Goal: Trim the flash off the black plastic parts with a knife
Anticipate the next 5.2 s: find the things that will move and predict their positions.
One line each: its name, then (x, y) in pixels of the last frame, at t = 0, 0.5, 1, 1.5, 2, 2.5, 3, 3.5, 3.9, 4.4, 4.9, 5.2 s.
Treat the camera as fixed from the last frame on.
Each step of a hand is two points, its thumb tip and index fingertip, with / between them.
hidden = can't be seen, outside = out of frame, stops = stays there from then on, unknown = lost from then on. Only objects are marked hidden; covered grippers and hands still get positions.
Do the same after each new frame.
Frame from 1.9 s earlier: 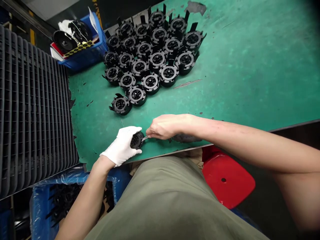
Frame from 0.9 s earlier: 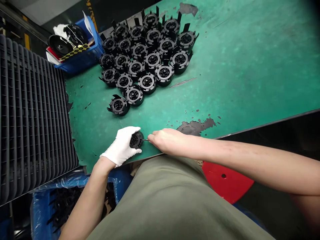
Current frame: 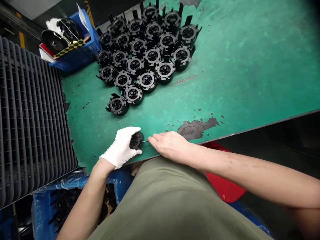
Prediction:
small metal trimming knife: (147, 141) (147, 141) (147, 141) (146, 141) (147, 142) (147, 142) (149, 130) (146, 139) stops
round black plastic part with tabs: (137, 141) (137, 140) (138, 140) (137, 140) (137, 140) (137, 141) (137, 134) (138, 142) (139, 144) (141, 145) stops
left hand: (140, 150)/(139, 129) (139, 149)/(139, 129) (140, 150)/(139, 129) (140, 150)/(139, 129) (140, 150)/(139, 130) (140, 150)/(139, 129) (148, 145)/(130, 129) (142, 147)/(132, 135) (142, 148)/(137, 134) (142, 148)/(140, 135) stops
right hand: (156, 143)/(156, 145) (150, 144)/(154, 145) (156, 146)/(155, 148) (150, 143)/(155, 148) (150, 142)/(153, 150) (158, 145)/(155, 146) (153, 133)/(145, 129) (146, 146)/(140, 136) (151, 145)/(146, 139) (152, 142)/(150, 139) (154, 142)/(150, 139) (157, 143)/(149, 141)

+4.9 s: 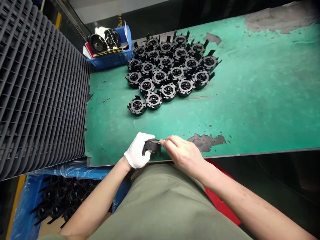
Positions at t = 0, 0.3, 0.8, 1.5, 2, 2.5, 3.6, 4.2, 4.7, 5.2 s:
small metal trimming knife: (158, 142) (159, 143) (158, 144) (160, 141) (159, 145) (160, 144) (160, 154) (160, 144) (159, 150) (160, 144)
left hand: (149, 151)/(153, 137) (149, 151)/(153, 138) (149, 150)/(154, 137) (150, 151)/(154, 138) (150, 151)/(154, 138) (150, 150)/(155, 138) (151, 150)/(155, 140) (151, 150)/(155, 141) stops
right hand: (167, 146)/(162, 143) (169, 148)/(161, 144) (169, 148)/(161, 144) (166, 147)/(166, 146) (168, 149)/(163, 145) (169, 147)/(163, 145) (167, 153)/(164, 151) (170, 146)/(168, 148) (168, 151)/(166, 151) (170, 147)/(165, 145)

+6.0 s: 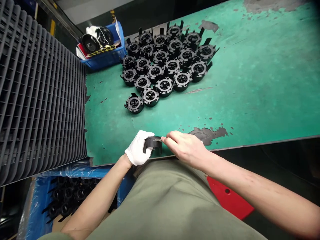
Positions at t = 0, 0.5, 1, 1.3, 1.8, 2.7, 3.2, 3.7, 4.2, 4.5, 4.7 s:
small metal trimming knife: (159, 140) (158, 155) (157, 159) (170, 132) (168, 129) (190, 111) (177, 130) (180, 137) (180, 136) (178, 137) (177, 136)
round black plastic part with tabs: (153, 143) (153, 142) (153, 143) (153, 143) (153, 143) (177, 118) (165, 139) (156, 144) (154, 146) stops
left hand: (151, 146)/(154, 138) (150, 147)/(154, 136) (151, 149)/(153, 135) (151, 148)/(154, 137) (151, 148)/(154, 135) (137, 128)/(135, 120) (175, 154)/(156, 123) (171, 168)/(150, 126) (167, 176)/(151, 126) (168, 174)/(148, 126) (168, 173)/(147, 126)
right hand: (168, 142)/(166, 142) (166, 155)/(163, 153) (162, 155)/(153, 147) (171, 136)/(167, 126) (170, 133)/(168, 131) (181, 114)/(180, 113) (165, 133)/(165, 127) (169, 138)/(160, 135) (167, 144)/(158, 132) (167, 141)/(157, 131) (167, 140)/(157, 134)

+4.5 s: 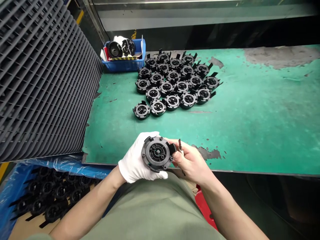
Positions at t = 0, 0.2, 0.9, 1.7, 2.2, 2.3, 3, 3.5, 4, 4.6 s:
small metal trimming knife: (181, 149) (179, 149) (172, 152) (167, 149) (165, 149) (165, 149) (177, 150) (178, 145) (175, 154) (176, 155)
round black plastic part with tabs: (157, 153) (157, 152) (156, 151) (157, 152) (157, 152) (157, 152) (157, 146) (161, 149) stops
left hand: (167, 183)/(156, 134) (168, 182)/(155, 134) (161, 170)/(155, 139) (162, 164)/(159, 144) (162, 163)/(159, 145) (162, 164)/(159, 146) (160, 161)/(155, 133) (162, 161)/(154, 144) (160, 170)/(159, 137) (160, 163)/(164, 136)
right hand: (171, 152)/(161, 140) (171, 150)/(159, 143) (178, 158)/(173, 145) (177, 154)/(169, 149) (178, 153)/(168, 148) (177, 153)/(168, 148) (179, 157)/(175, 149) (180, 151)/(177, 144) (178, 161)/(177, 157) (178, 162)/(176, 156)

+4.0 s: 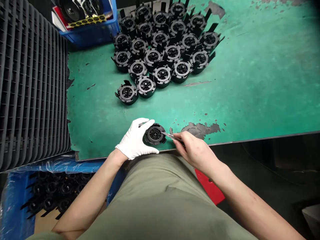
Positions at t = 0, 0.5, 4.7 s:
small metal trimming knife: (171, 136) (172, 137) (174, 125)
round black plastic part with tabs: (199, 61) (199, 61) (163, 127)
left hand: (158, 154)/(152, 120) (158, 148)/(157, 119) (170, 126)/(164, 110)
right hand: (175, 142)/(174, 138) (175, 144)/(173, 138) (169, 128)/(167, 125)

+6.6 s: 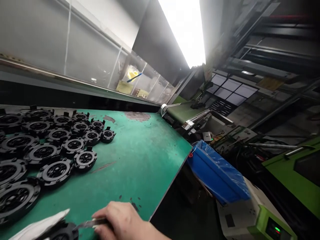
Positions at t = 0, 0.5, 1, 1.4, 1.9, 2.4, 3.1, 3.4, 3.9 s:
small metal trimming knife: (94, 223) (83, 223) (74, 222) (71, 223) (71, 225) (71, 228) (72, 230) outside (89, 219)
right hand: (95, 236)/(95, 217) (92, 224)/(85, 218) (88, 214)/(79, 214) (88, 209)/(77, 213) (90, 210)/(79, 213) (92, 215)/(79, 218) (95, 219)/(79, 222) (94, 227)/(80, 228) (99, 225)/(89, 217)

